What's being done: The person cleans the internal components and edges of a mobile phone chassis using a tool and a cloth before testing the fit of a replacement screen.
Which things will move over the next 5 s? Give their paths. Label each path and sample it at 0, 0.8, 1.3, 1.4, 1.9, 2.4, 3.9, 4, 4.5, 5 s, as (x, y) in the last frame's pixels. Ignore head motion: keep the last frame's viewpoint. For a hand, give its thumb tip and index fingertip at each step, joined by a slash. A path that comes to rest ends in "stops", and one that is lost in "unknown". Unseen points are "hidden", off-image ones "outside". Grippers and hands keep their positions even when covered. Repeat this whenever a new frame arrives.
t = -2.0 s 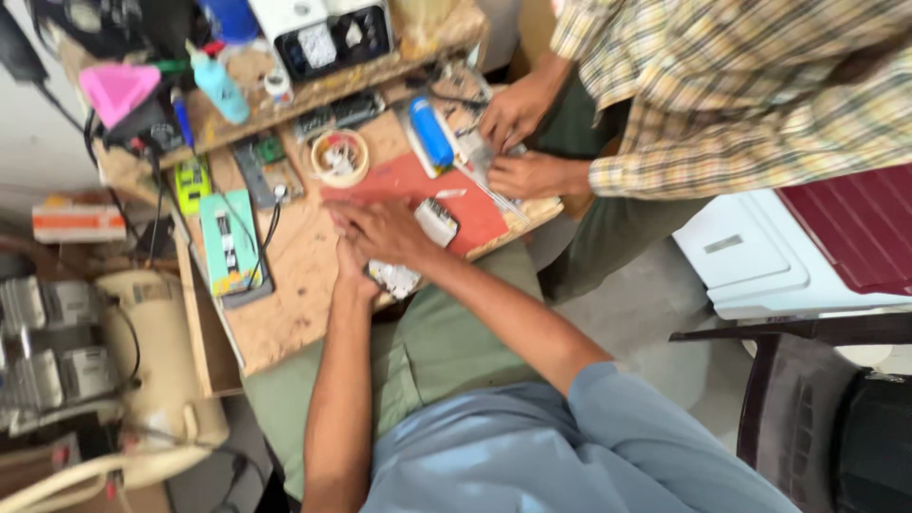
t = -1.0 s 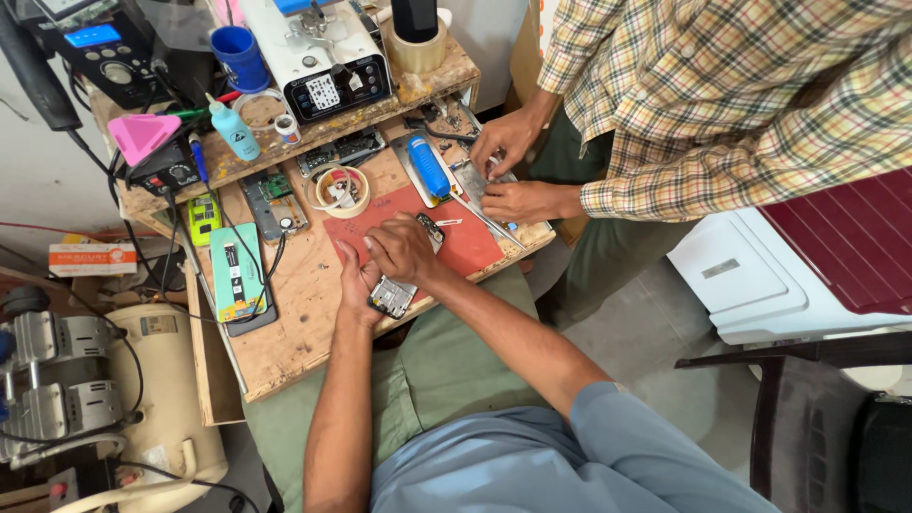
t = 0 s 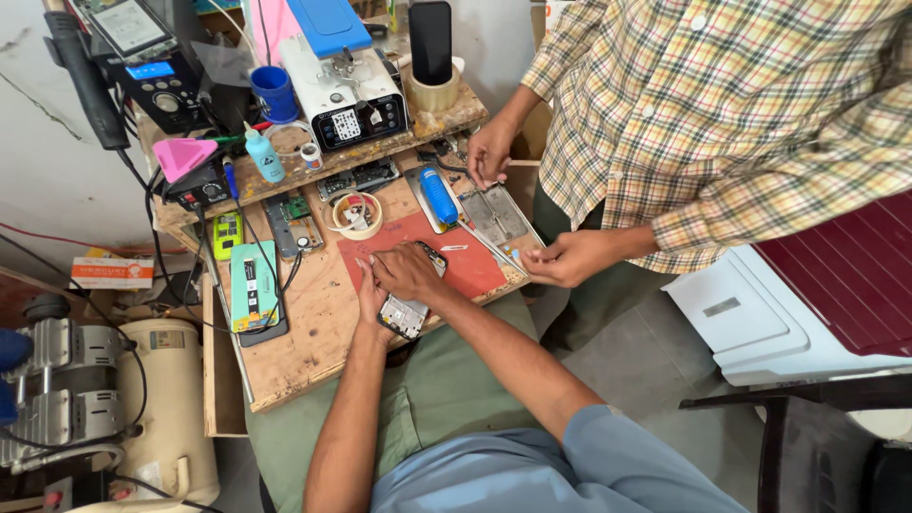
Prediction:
silver phone chassis: (412, 294) (407, 298) (406, 297) (405, 295) (408, 293) (406, 293) (387, 285) (407, 286) (416, 292) (384, 306)
left hand: (359, 260)/(401, 255) (361, 267)/(404, 263) (353, 261)/(401, 263) (352, 261)/(399, 264) (356, 262)/(399, 263) (361, 265)/(399, 265) (349, 271)/(317, 246) (332, 271)/(331, 244) (299, 272)/(369, 232) (302, 275)/(382, 235)
right hand: (373, 259)/(381, 265) (376, 261)/(381, 265) (376, 257)/(381, 258) (380, 266)/(381, 261) (374, 268)/(382, 270) (369, 270)/(383, 272) (414, 290)/(406, 272) (423, 285)/(426, 272) (434, 262)/(423, 259) (406, 272)/(404, 261)

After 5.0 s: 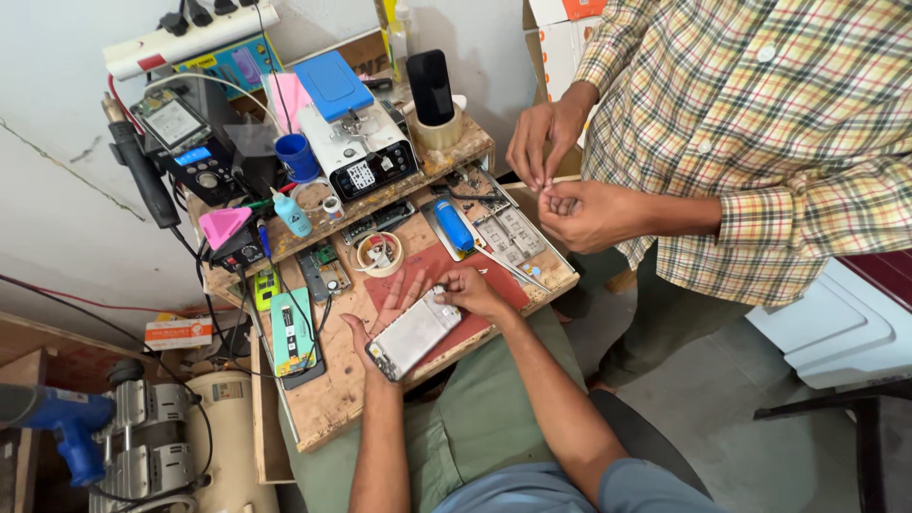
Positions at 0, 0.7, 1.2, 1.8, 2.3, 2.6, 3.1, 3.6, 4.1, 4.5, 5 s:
silver phone chassis: (415, 333) (419, 309) (425, 327) (420, 321) (421, 323) (422, 323) (423, 329) (423, 328) (423, 337) (429, 348) (426, 341)
left hand: (333, 313)/(404, 266) (346, 300)/(414, 269) (364, 306)/(418, 281) (364, 309)/(399, 288) (381, 296)/(400, 283) (391, 303)/(406, 294) (406, 308)/(411, 285) (419, 319)/(416, 286) (421, 321)/(412, 287) (420, 324)/(414, 292) (418, 324)/(413, 298)
right hand: (434, 298)/(431, 288) (439, 271)/(439, 264) (414, 285)/(411, 252) (382, 301)/(371, 288) (384, 295)/(376, 289) (390, 303)/(378, 296) (407, 285)/(404, 272) (409, 280)/(411, 277) (402, 283)/(406, 283) stops

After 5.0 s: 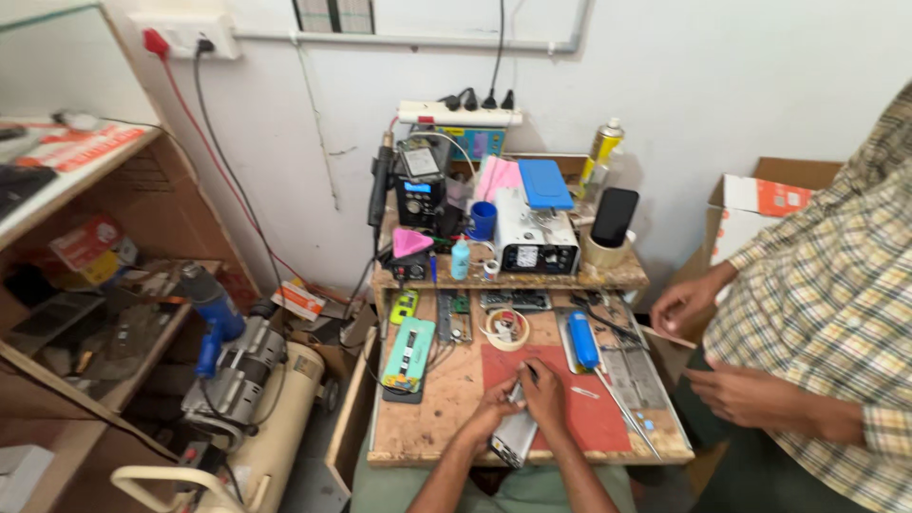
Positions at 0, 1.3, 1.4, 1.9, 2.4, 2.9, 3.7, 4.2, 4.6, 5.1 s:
silver phone chassis: (519, 422) (523, 417) (521, 413) (525, 420) (517, 407) (528, 412) (515, 422) (511, 423) (509, 413) (502, 378)
left hand: (521, 402)/(527, 376) (525, 424)/(528, 375) (522, 420)/(526, 374) (523, 404)/(530, 390) (533, 380)/(524, 388) (529, 385)/(523, 390) (515, 405)/(521, 394) (511, 408)/(517, 398) (505, 399)/(507, 389) (491, 372)/(477, 355)
right hand: (525, 363)/(525, 365) (564, 355)/(588, 328) (600, 359)/(646, 331) (548, 366)/(552, 379) (548, 359)/(547, 377) (553, 364)/(550, 369) (538, 367)/(538, 374) outside (623, 360)/(610, 363) (507, 395)/(506, 380)

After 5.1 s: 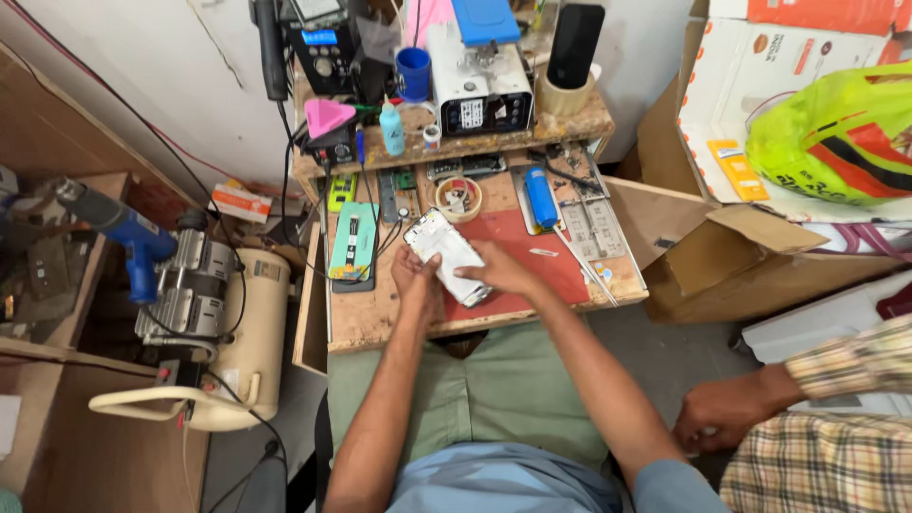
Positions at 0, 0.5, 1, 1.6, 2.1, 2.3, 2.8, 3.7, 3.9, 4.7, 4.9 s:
silver phone chassis: (449, 258) (501, 282) (505, 279) (501, 266) (500, 279) (510, 280) (503, 256) (503, 267) stops
left hand: (437, 255)/(419, 242) (490, 289)/(485, 258) (491, 281)/(485, 245) (491, 281)/(484, 246) (493, 291)/(488, 255) (497, 291)/(491, 254) (496, 264)/(474, 235) (498, 280)/(476, 255) (493, 281)/(474, 256) stops
right hand: (456, 274)/(455, 258) (508, 286)/(503, 264) (523, 242)/(504, 219) (546, 130)/(534, 127) (519, 189)/(517, 180) (531, 121)/(531, 120) (505, 235)/(503, 207) (516, 275)/(536, 236) (514, 277)/(536, 237) (520, 288)/(522, 262) (518, 287)/(523, 256)

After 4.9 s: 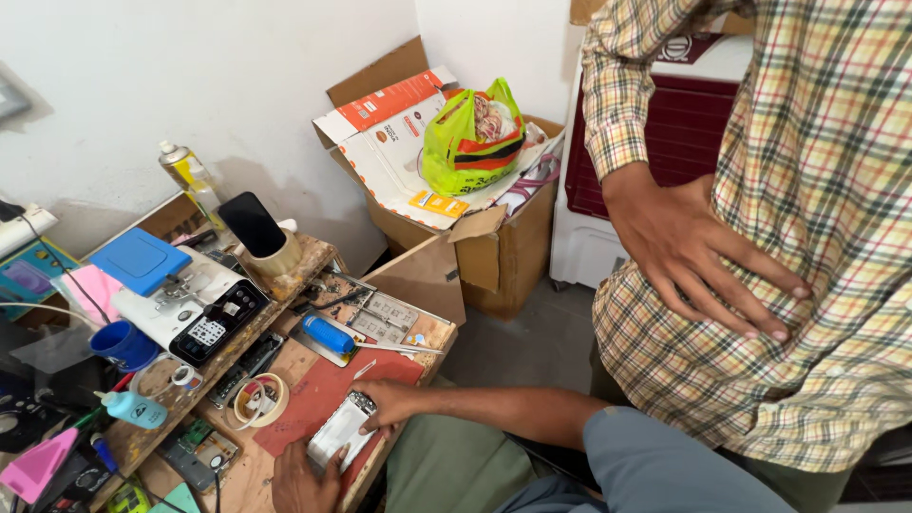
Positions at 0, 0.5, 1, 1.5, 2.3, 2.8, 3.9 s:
silver phone chassis: (342, 432) (311, 414) (294, 421) (292, 435) (296, 453) (343, 382) (347, 422)
left hand: (343, 449)/(309, 434) (309, 430)/(305, 431) (262, 426)/(249, 429) (250, 444)/(277, 440) (300, 442)/(281, 446) (196, 452)/(153, 438) (324, 380)/(321, 410)
right hand: (365, 430)/(351, 402) (317, 422)/(313, 407) (312, 412)/(307, 410) (301, 411)/(327, 421) (321, 453)/(315, 440) (354, 366)/(349, 350) (343, 409)/(349, 396)

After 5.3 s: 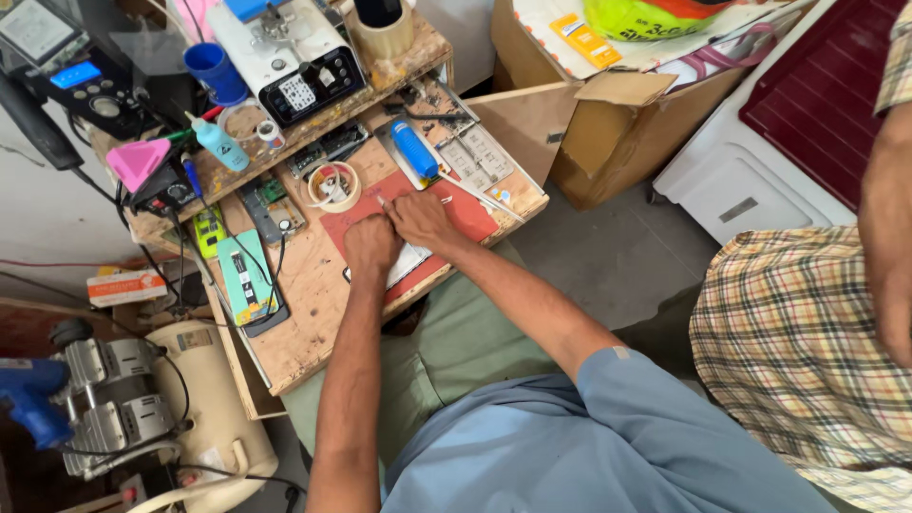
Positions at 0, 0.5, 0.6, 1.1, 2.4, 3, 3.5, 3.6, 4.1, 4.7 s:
silver phone chassis: (399, 258) (398, 260) (399, 260) (399, 259) (403, 264) (403, 264) (393, 267) (393, 264) (355, 230) (373, 235)
left hand: (393, 223)/(386, 235) (393, 221)/(387, 232) (394, 222)/(387, 232) (394, 224)/(386, 233) (398, 231)/(393, 239) (394, 223)/(390, 237) (385, 216)/(380, 236) (386, 214)/(381, 236) (324, 213)/(343, 219) (379, 227)/(354, 203)
right hand: (383, 203)/(404, 216) (384, 205)/(403, 219) (383, 205)/(403, 219) (384, 204)/(403, 218) (389, 208)/(409, 222) (389, 212)/(411, 224) (389, 221)/(407, 227) (391, 222)/(409, 229) (375, 249)/(366, 211) (388, 252)/(393, 243)

